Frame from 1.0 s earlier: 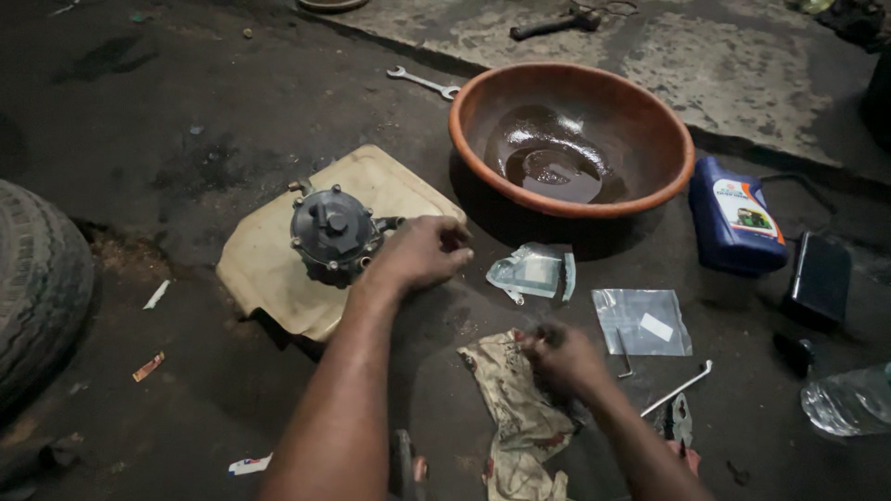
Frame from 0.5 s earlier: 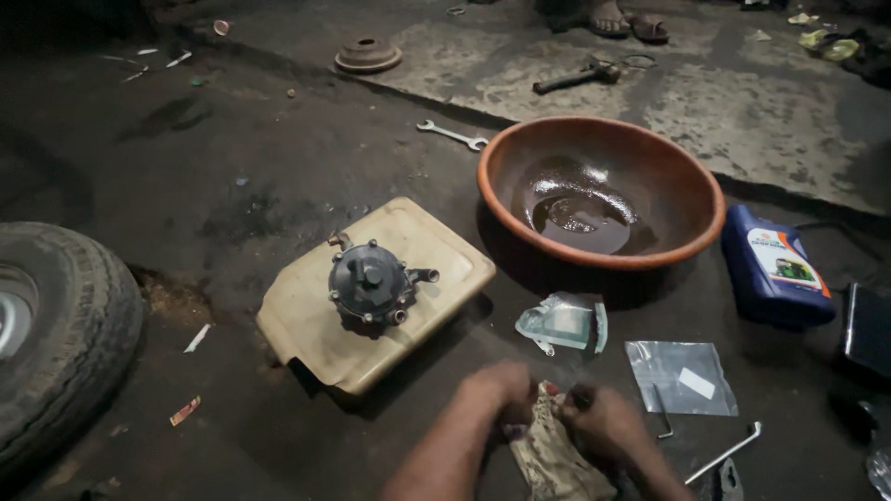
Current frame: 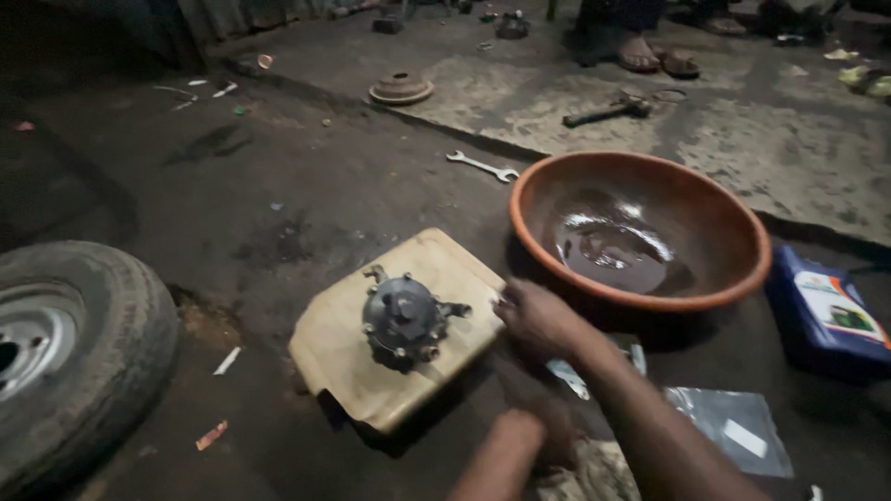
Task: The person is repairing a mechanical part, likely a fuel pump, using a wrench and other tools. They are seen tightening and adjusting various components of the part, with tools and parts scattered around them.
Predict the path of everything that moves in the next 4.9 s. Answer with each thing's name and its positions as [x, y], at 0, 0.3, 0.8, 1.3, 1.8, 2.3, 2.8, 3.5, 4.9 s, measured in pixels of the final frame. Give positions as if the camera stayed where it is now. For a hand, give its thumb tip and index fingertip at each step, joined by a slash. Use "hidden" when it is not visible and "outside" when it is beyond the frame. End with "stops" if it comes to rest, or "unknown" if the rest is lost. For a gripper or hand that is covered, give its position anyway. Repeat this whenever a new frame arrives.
stained beige rag: [593, 472] [589, 462] [606, 481] [743, 485] [791, 471] [807, 466] [610, 415] [694, 465] [740, 389]
small metal lever part: [500, 301] [458, 286] [481, 300] stops
left hand: [558, 460]/[559, 446] [562, 452]/[561, 444] [597, 407]/[597, 408] [640, 380]/[639, 362] outside outside/[848, 498] [672, 429]/[666, 428] [686, 436]/[683, 422] [659, 399]/[716, 377]
right hand: [505, 323]/[513, 306] [469, 313]/[453, 287] [590, 332]/[588, 298] [765, 464]/[752, 477] [823, 439]/[780, 446] [814, 425]/[761, 429] [720, 495]/[698, 468] outside/[723, 432] [720, 377]/[730, 351]

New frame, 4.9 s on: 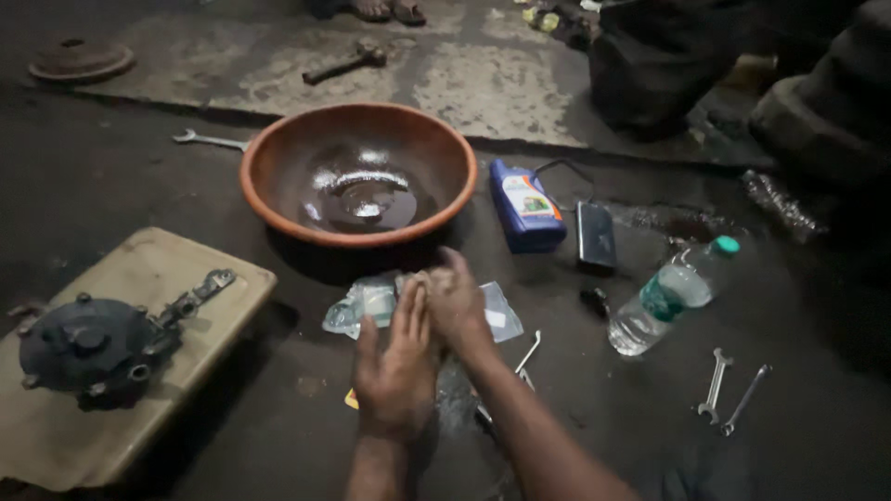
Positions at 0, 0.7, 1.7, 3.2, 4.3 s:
stained beige rag: [426, 284] hidden hidden [419, 308] [362, 329]
left hand: [351, 319]/[405, 281] [323, 312]/[385, 296] [471, 352]/[428, 294] [427, 291]/[451, 320] [388, 319]/[376, 308]
right hand: [415, 280]/[424, 255] [373, 358]/[356, 319] [398, 321]/[412, 283] [466, 335]/[444, 362] [428, 409]/[403, 364]

